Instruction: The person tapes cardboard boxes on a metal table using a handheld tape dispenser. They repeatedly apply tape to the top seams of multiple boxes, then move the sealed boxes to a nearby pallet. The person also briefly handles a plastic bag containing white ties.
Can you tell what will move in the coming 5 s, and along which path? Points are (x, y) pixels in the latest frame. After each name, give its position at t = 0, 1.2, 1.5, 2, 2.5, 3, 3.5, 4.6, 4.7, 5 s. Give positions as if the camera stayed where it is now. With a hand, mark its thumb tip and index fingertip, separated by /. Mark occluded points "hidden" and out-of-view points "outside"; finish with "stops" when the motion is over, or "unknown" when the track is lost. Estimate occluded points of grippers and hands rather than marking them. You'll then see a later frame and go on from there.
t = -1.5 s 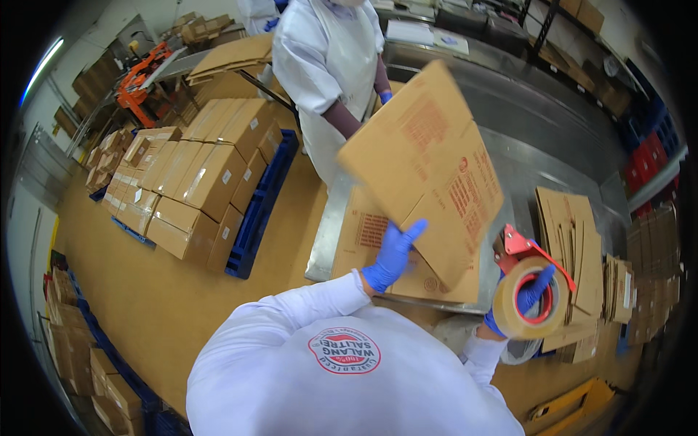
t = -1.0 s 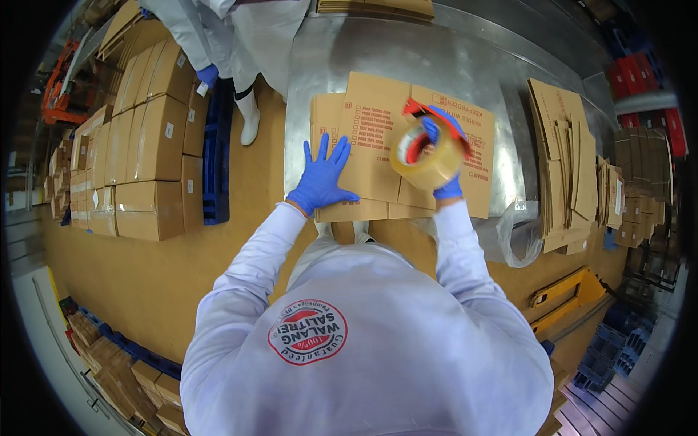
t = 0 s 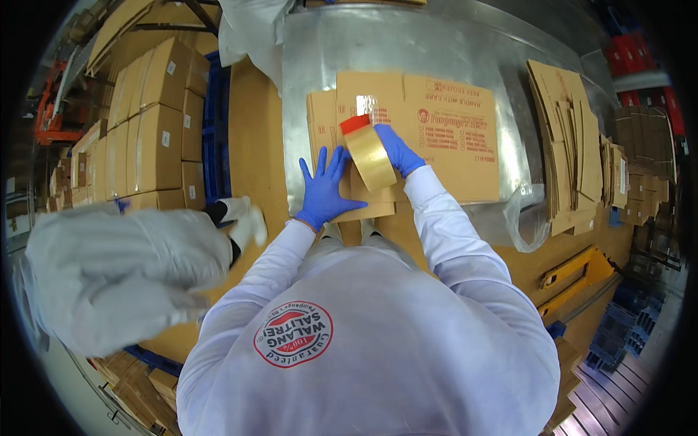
red tape dispenser with clear tape roll: (366, 150) (370, 227) (363, 190) (461, 193) (565, 189) (442, 155) (359, 125) (415, 164) (405, 160) (351, 141)
flattened cardboard box with red print: (395, 150) (395, 150) (395, 150) (395, 150) (437, 48) (399, 139) (382, 53) stops
left hand: (364, 205)/(344, 152) (328, 139)/(323, 119) (347, 144)/(356, 118) (419, 181)/(413, 146) (438, 159)/(419, 119) (374, 204)/(358, 167) (360, 208)/(341, 167) (329, 121)/(313, 100) (326, 122)/(312, 102) (327, 132)/(321, 116)
right hand: (360, 144)/(356, 147) (356, 217)/(361, 198) (349, 179)/(351, 170) (393, 185)/(397, 170) (468, 147)/(492, 128) (433, 144)/(430, 135) (345, 117)/(349, 102) (398, 153)/(396, 139) (395, 144)/(390, 132) (346, 125)/(347, 111)

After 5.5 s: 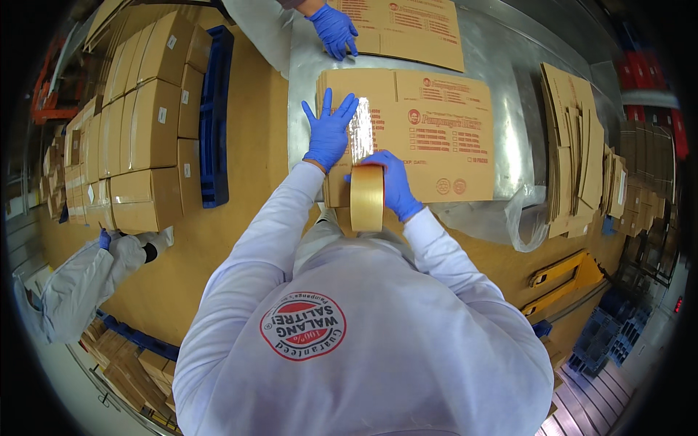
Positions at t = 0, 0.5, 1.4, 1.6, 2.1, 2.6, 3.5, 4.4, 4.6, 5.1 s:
red tape dispenser with clear tape roll: (368, 196) (445, 194) (499, 161) (424, 138) (377, 139) (376, 162) (367, 124) (362, 153) (388, 171) (583, 236)
flattened cardboard box with red print: hidden hidden hidden hidden hidden hidden (405, 134) (405, 134) (414, 135) (479, 101)
left hand: (340, 124)/(357, 101) (397, 155)/(397, 122) (400, 205)/(401, 202) (367, 199)/(353, 151) (362, 204)/(348, 152) (364, 201)/(350, 154) (338, 128)/(331, 104) (354, 136)/(361, 109) (368, 136)/(370, 104) (449, 178)/(462, 150)
right hand: (352, 184)/(357, 163) (414, 163)/(415, 152) (493, 150)/(499, 142) (426, 114)/(425, 99) (375, 108)/(369, 110) (358, 161)/(355, 157) (359, 112)/(366, 94) (349, 145)/(346, 146) (376, 162)/(372, 152) (603, 223)/(576, 194)

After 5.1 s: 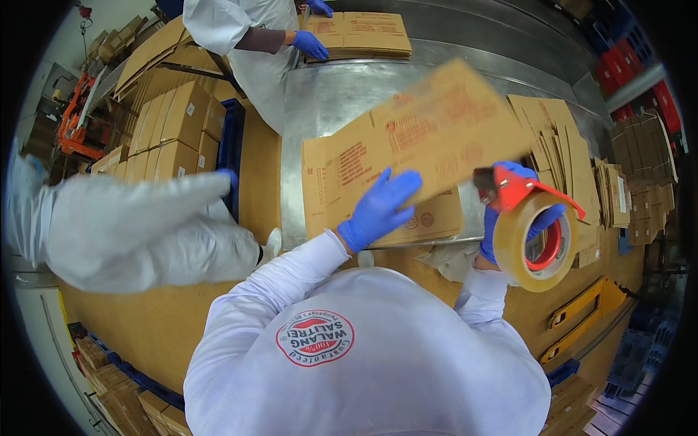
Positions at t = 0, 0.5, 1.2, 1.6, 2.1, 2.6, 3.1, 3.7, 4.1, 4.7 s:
red tape dispenser with clear tape roll: (532, 229) (469, 183) (357, 193) (355, 217) (336, 226) (359, 191) (349, 232) (342, 236) (485, 225) (491, 190)
flattened cardboard box with red print: (425, 142) (389, 184) (389, 184) (389, 184) (393, 185) (373, 97) (373, 97) hidden hidden hidden
flattened cardboard box with red print: (376, 194) (376, 194) (376, 194) (376, 194) (376, 194) (376, 194) (376, 194) (376, 194) (383, 192) (369, 175)
left hand: (405, 214)/(411, 187) (382, 243)/(389, 243) (342, 246)/(333, 205) (342, 247)/(334, 207) (343, 248)/(332, 208) (317, 180)/(303, 161) (319, 187)/(317, 171) (320, 191)/(332, 171) (397, 247)/(405, 221) (372, 239)/(376, 227)
right hand: (552, 208)/(511, 190) (449, 171)/(468, 158) (349, 182)/(357, 171) (351, 206)/(349, 206) (331, 211)/(329, 212) (352, 176)/(351, 164) (339, 225)/(343, 208) (333, 231)/(334, 228) (481, 218)/(451, 210) (469, 181)/(496, 162)

